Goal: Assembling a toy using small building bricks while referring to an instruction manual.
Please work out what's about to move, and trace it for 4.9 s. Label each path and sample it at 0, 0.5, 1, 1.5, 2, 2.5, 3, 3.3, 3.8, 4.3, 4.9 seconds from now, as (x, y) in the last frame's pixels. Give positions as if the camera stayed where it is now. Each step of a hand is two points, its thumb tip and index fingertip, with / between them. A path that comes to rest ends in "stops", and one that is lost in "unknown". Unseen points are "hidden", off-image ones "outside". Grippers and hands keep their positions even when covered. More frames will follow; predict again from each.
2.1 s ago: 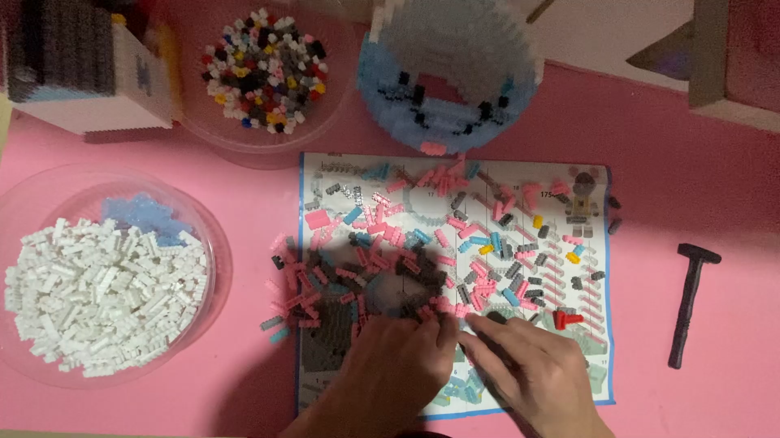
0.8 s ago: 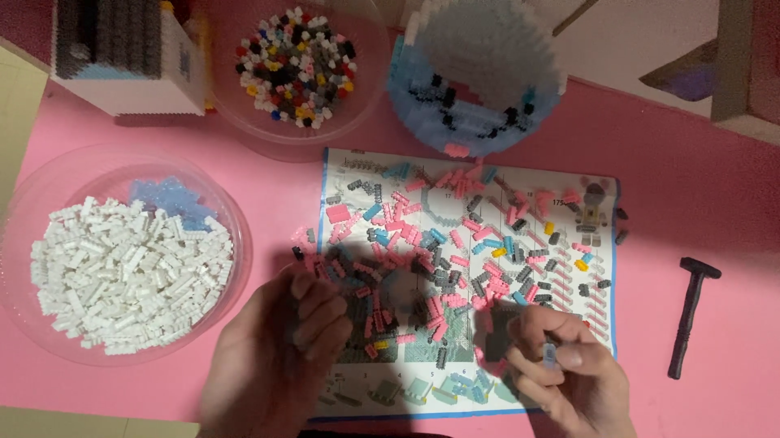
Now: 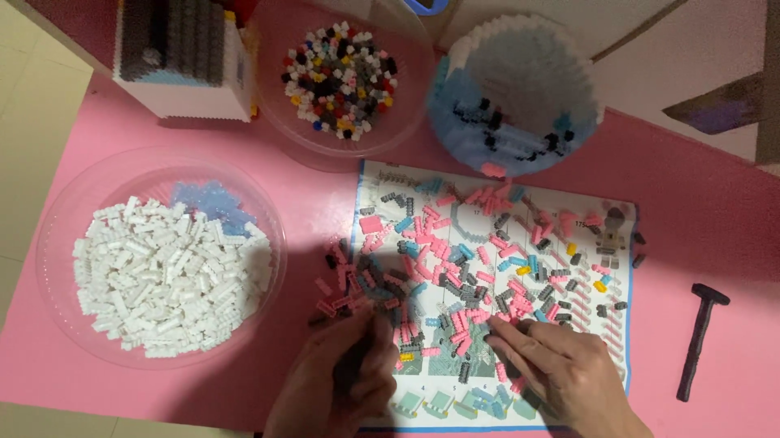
first handful of translucent blue bricks: (243, 330) (199, 285) (137, 219) (135, 188) (135, 188) hidden hidden hidden hidden hidden hidden
second handful of translucent blue bricks: (575, 326) (576, 292) (293, 176) (163, 195) (163, 195) hidden hidden hidden hidden hidden hidden
left hand: (359, 313)/(376, 338) (381, 274)/(366, 327) (29, 184)/(110, 143) outside/(31, 70) outside (424, 377)/(418, 375) (380, 351)/(377, 331) (397, 346)/(393, 326) (390, 348)/(388, 328) (413, 328)/(415, 295) (388, 346)/(390, 314)
right hand: (502, 344)/(495, 323) (586, 279)/(576, 289) (312, 113)/(257, 121) (168, 101)/(23, 104) (327, 94)/(156, 107) (413, 206)/(418, 184) (398, 208)/(405, 196) (477, 236)/(468, 213) (404, 164)/(434, 84) (434, 333)/(437, 303) (421, 305)/(428, 290)

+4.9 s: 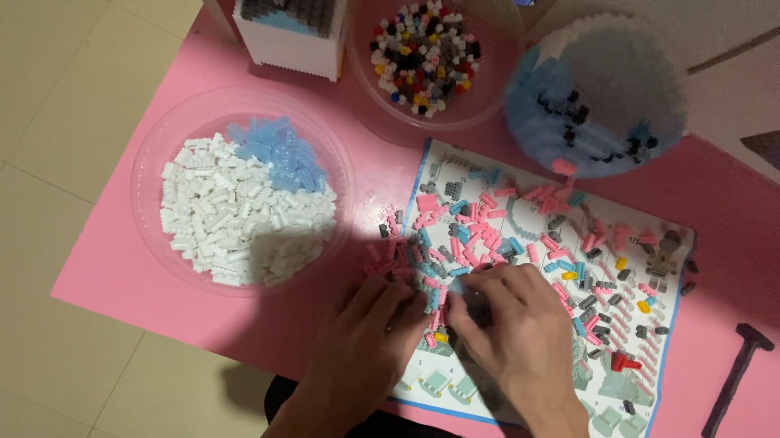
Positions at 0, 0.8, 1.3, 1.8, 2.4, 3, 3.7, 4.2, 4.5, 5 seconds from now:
small bunch of translucent blue bricks: hidden hidden (396, 330) (442, 324) (504, 316) hidden hidden hidden hidden hidden
left hand: (417, 331)/(425, 299) (416, 323)/(418, 304) (383, 335)/(398, 319) (379, 312)/(393, 325) (497, 322)/(510, 301) (472, 335)/(487, 313) (427, 335)/(430, 319) (303, 371)/(326, 376) (333, 334)/(359, 344) (356, 322)/(369, 349)
right hand: (456, 297)/(465, 283) (462, 294)/(484, 282) (665, 290)/(616, 288) (511, 253)/(512, 244) (505, 338)/(507, 319) (485, 349)/(487, 343) (518, 296)/(539, 326) (484, 229)/(464, 209) (494, 337)/(501, 315) (480, 344)/(484, 330)

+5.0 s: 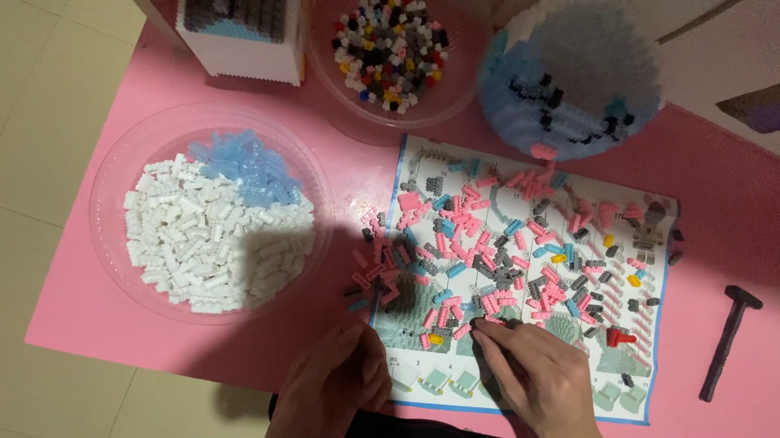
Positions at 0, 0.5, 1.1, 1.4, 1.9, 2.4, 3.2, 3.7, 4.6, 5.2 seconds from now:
left hand: (352, 331)/(367, 358) (373, 322)/(377, 375) (373, 326)/(389, 363) (500, 409)/(508, 379) (510, 403)/(511, 397) (506, 405)/(511, 370) (511, 401)/(513, 376) (543, 377)/(544, 355) (554, 276)/(522, 300) (586, 319)/(595, 280)
right hand: (481, 342)/(484, 327) (510, 328)/(503, 292) (500, 296)/(495, 288) (490, 299)/(493, 288) (675, 373)/(668, 357) (552, 410)/(562, 411) (533, 397)/(549, 391) (737, 407)/(711, 410) (558, 387)/(562, 393) (574, 319)/(578, 319)

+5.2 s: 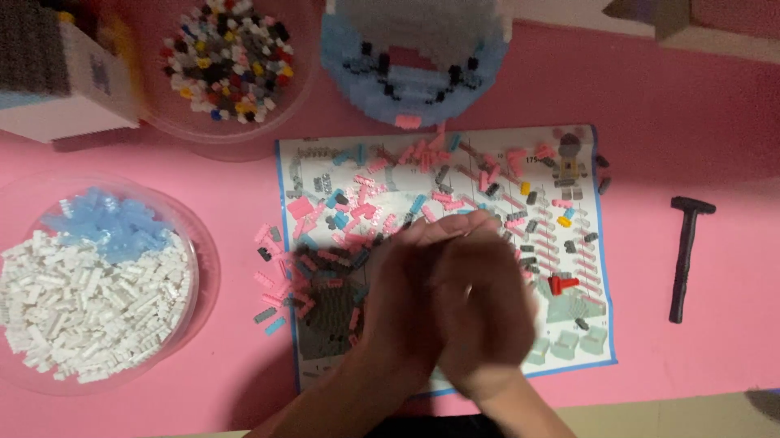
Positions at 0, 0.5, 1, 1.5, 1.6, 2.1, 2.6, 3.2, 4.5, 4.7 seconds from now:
small bunch of translucent blue bricks: hidden hidden (361, 301) hidden hidden hidden hidden (408, 251) (23, 278) (23, 278)
left hand: (477, 273)/(485, 229) (302, 238)/(304, 295) (349, 260)/(386, 256) (364, 301)/(348, 362) (369, 299)/(364, 354) (437, 364)/(447, 328) (251, 125)/(247, 133) (377, 204)/(405, 208) outside outside
right hand: (447, 278)/(443, 278) (452, 242)/(468, 217) (470, 277)/(477, 261) (439, 295)/(461, 285) (445, 291)/(457, 281) (597, 269)/(571, 276) (569, 239)/(553, 274) (452, 201)/(423, 210) unknown

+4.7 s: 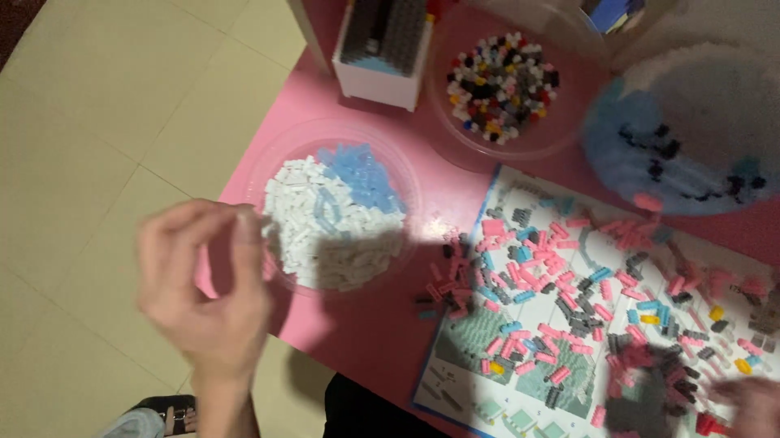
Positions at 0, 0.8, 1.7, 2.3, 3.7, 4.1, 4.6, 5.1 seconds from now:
pile of loose pink, grey and blue bricks: (585, 298) (585, 298) (585, 298) (585, 298) (585, 298) (585, 298) (585, 298) (743, 354)
left hand: (249, 222)/(240, 220) (322, 236)/(304, 207) (275, 200)/(285, 191) (331, 228)/(328, 217) (326, 189)/(324, 167) (410, 357)/(419, 311) (555, 352)/(531, 261) (573, 354)/(568, 263)

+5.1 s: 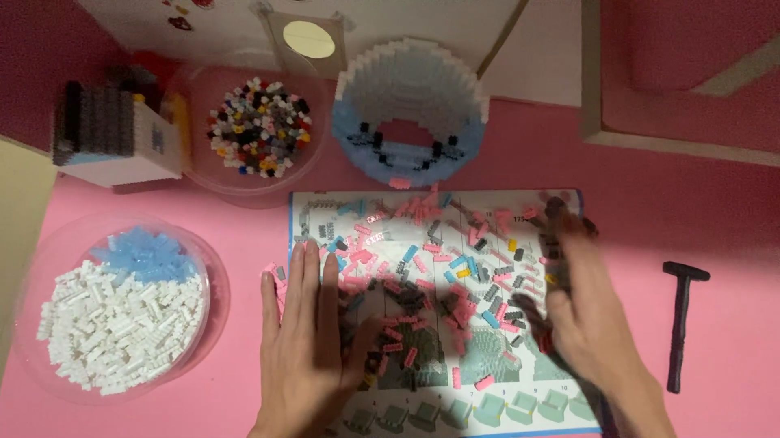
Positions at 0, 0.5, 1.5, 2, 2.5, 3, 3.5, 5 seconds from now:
pile of loose pink, grey and blue bricks: (433, 280) (395, 294) (310, 312) stops
handful of pink bricks: hidden hidden hidden hidden hidden (308, 291) (302, 342) (323, 343)
left hand: (379, 325)/(330, 254) (367, 271)/(357, 234) (277, 332)/(265, 315) (266, 375)/(272, 358) (273, 328)/(300, 322) (294, 274)/(330, 242) (306, 308)/(315, 310) (315, 313)/(337, 309)
right hand: (549, 289)/(560, 229) (425, 263)/(408, 227) (347, 300)/(341, 237) (352, 296)/(327, 259) (355, 288)/(345, 275) (323, 308)/(316, 286) (373, 311)/(344, 279) (383, 301)/(351, 263)

